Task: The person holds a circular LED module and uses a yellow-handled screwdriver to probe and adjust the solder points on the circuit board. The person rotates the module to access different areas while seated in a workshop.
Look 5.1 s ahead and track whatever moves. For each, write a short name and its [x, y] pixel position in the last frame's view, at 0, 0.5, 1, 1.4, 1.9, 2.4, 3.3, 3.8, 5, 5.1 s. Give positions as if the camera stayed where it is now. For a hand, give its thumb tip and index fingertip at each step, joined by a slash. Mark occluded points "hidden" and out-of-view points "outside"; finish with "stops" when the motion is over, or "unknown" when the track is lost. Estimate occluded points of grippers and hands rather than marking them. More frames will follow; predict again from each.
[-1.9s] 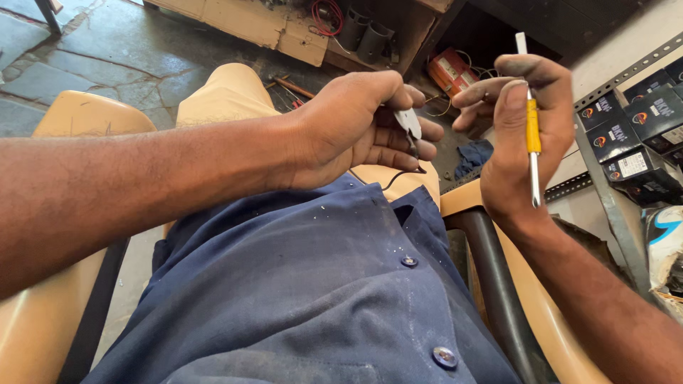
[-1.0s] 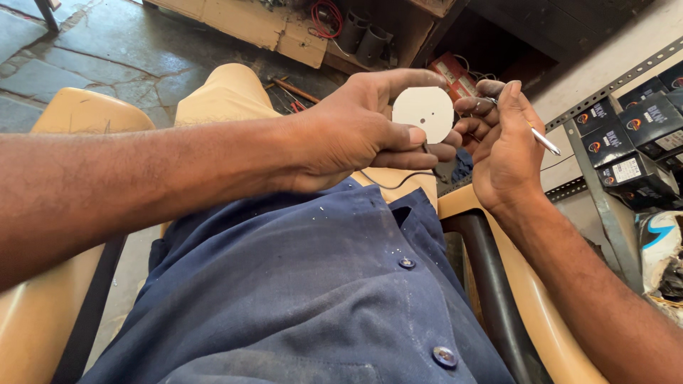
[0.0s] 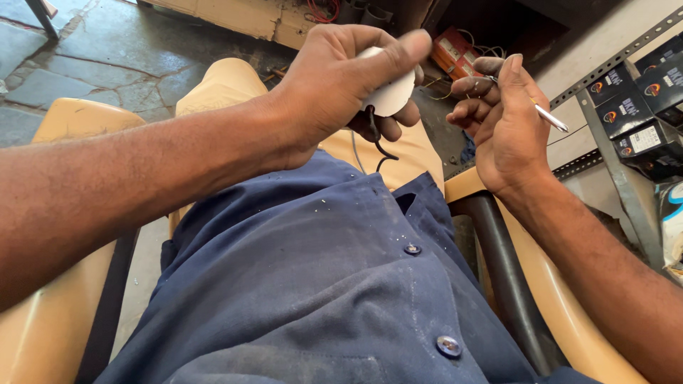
round white LED module with wire: [385, 83] [381, 93] [376, 96] [371, 86] [361, 97] [362, 96] [346, 102] [339, 106] [361, 106] [364, 103]
yellow-handled screwdriver: [528, 102] [520, 106] [515, 105] [512, 103] [512, 102] [516, 100] [513, 101] [569, 92] [543, 100] [562, 95]
left hand: [417, 46]/[410, 79] [410, 51]/[412, 85] [411, 68]/[400, 90] [375, 44]/[394, 79] [394, 58]/[389, 82] [400, 53]/[379, 87] [373, 34]/[359, 91] [370, 48]/[346, 82] [396, 70]/[408, 84] [385, 59]/[407, 84]
right hand: [521, 57]/[482, 67] [514, 63]/[477, 72] [514, 69]/[475, 74] [533, 71]/[469, 86] [533, 68]/[468, 83] [536, 66]/[469, 82] [532, 67]/[467, 85] [554, 62]/[532, 70] [515, 66]/[501, 89] [530, 61]/[515, 95]

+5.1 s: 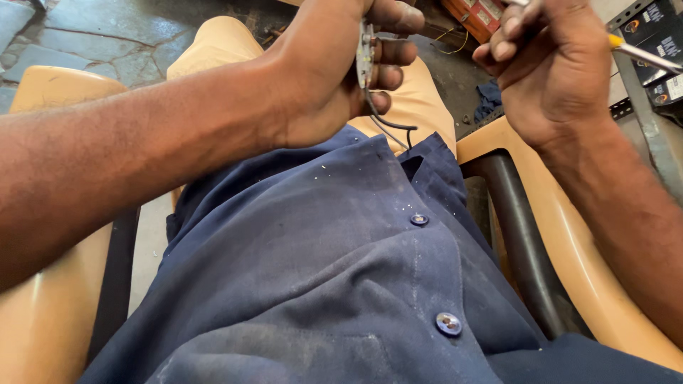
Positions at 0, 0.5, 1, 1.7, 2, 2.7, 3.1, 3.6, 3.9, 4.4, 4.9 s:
round white LED module with wire: [365, 55] hidden hidden [483, 16] outside outside [483, 13] outside outside outside outside
yellow-handled screwdriver: [598, 34] [629, 41] [620, 32] [578, 36] [595, 28] [614, 18] [599, 30] [604, 30] [612, 34] [618, 21] [624, 18]
left hand: outside/[414, 30] [560, 21]/[527, 41] outside outside/[505, 4] outside outside outside outside outside outside outside
right hand: outside/[540, 39] outside outside [511, 2]/outside outside outside outside [521, 8]/outside outside outside outside

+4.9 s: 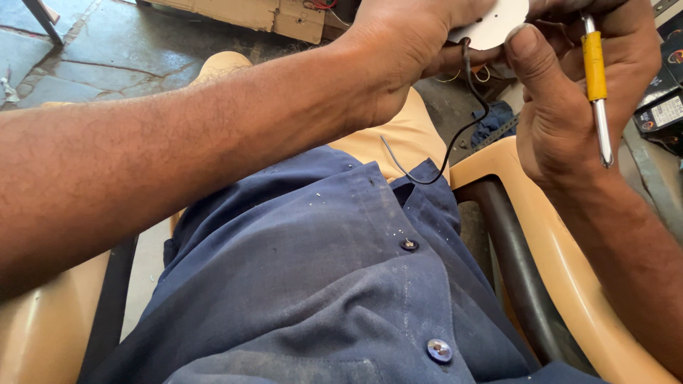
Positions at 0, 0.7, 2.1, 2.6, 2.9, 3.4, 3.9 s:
round white LED module with wire: [490, 18] [505, 14] [485, 32] [480, 13] [494, 32] [450, 35] [461, 37]
yellow-handled screwdriver: [594, 66] [598, 66] [591, 80] [602, 67] stops
left hand: outside/[493, 3] [514, 15]/[506, 28] [513, 0]/[499, 18] [506, 34]/[499, 19] outside/[511, 17] [502, 15]/[480, 16] [474, 5]/[487, 14]
right hand: [520, 41]/[544, 21] [525, 49]/[548, 31] [524, 41]/[548, 34] [561, 33]/[555, 33] [559, 27]/[553, 24] stops

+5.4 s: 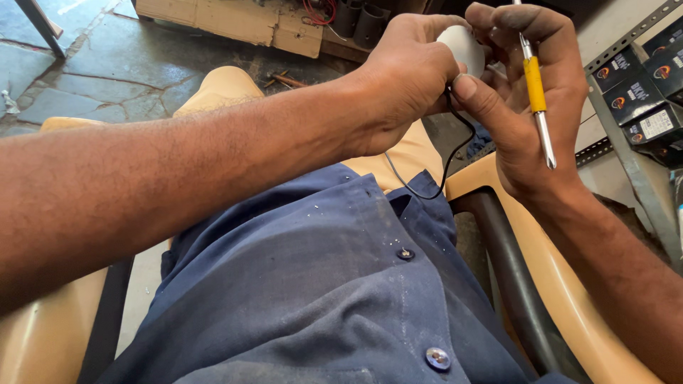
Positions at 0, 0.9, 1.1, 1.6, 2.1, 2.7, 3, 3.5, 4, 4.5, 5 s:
round white LED module with wire: [461, 53] [447, 45] [463, 44] [481, 32] [488, 41] [484, 56] [440, 92] [414, 116] [411, 101] [405, 75] [412, 85]
yellow-handled screwdriver: [535, 84] [517, 104] [521, 101] [559, 86] [566, 83] [568, 91] [534, 109] [496, 134] [533, 112] [539, 115] [500, 147]
left hand: [464, 68]/[499, 41] [446, 1]/[472, 22] [477, 7]/[501, 32] [470, 31]/[479, 28] [487, 38]/[469, 59] [489, 27]/[457, 72] [448, 95]/[436, 109] [427, 106]/[393, 144] [404, 130]/[428, 71] [389, 108]/[371, 74] [373, 64]/[378, 72]
right hand: [461, 87]/[504, 22] [445, 86]/[492, 42] [444, 81]/[496, 40] [510, 52]/[529, 29] [510, 49]/[531, 37] [506, 58]/[521, 51] [468, 92]/[483, 69] [434, 116]/[443, 100] [468, 80]/[479, 84] [509, 75]/[475, 78] [437, 115]/[442, 83]

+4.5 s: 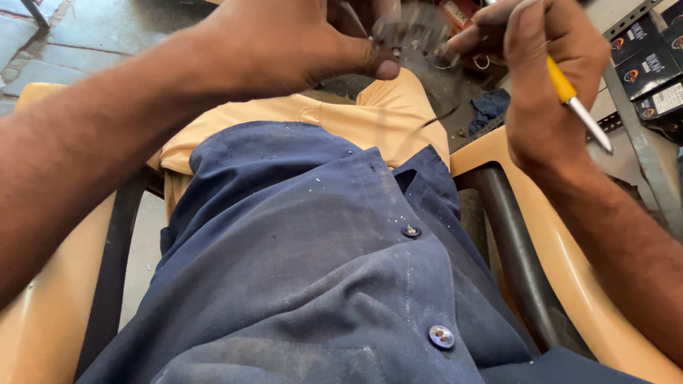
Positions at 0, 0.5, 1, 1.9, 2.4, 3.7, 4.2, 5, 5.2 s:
round white LED module with wire: [409, 32] [418, 41] [417, 45] [434, 34] [438, 30] [430, 27] [441, 55] [405, 132] [414, 108]
yellow-handled screwdriver: [556, 77] [512, 112] [522, 98] [538, 85] [549, 82] [534, 101] [532, 119] [517, 142] [525, 125]
left hand: [391, 70]/[372, 31] [375, 17]/[380, 25] [384, 18]/[381, 25] [426, 81]/outside [430, 84]/[410, 14] [438, 46]/[437, 19] [433, 67]/[411, 52] [409, 150]/[413, 149] [412, 123]/[416, 113]
right hand: [526, 30]/[486, 36] [445, 75]/[451, 41] [444, 84]/[431, 70] [457, 76]/[436, 59] [463, 71]/[443, 56] [460, 70]/[479, 26] [464, 60]/[471, 49] [427, 115]/[429, 114] [438, 87]/[440, 88]

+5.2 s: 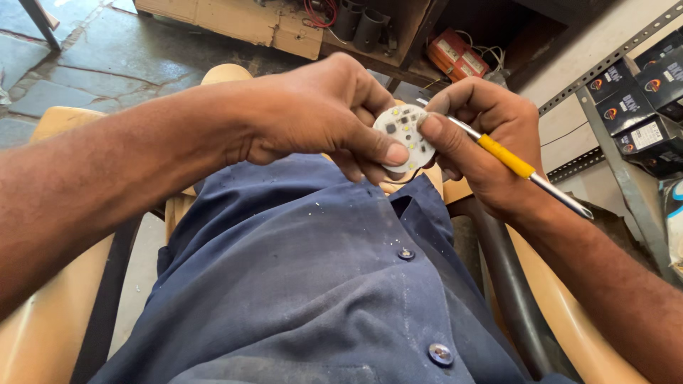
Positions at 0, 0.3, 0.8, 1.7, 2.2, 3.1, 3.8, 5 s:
round white LED module with wire: [404, 139] [408, 131] [408, 125] [410, 107] [414, 107] [417, 116] [409, 128] [403, 133]
left hand: [403, 154]/[407, 144] [420, 146]/[411, 150] [402, 98]/[382, 107] [406, 98]/[396, 94] [407, 107]/[418, 84] [419, 97]/[425, 132] [406, 119]/[414, 112] [412, 102]/[408, 97]
right hand: [426, 121]/[429, 121] [430, 110]/[429, 117] [427, 108]/[432, 111] [430, 111]/[435, 103] [434, 106]/[444, 105] [441, 100]/[449, 111] [429, 110]/[439, 117] [430, 115]/[433, 114]

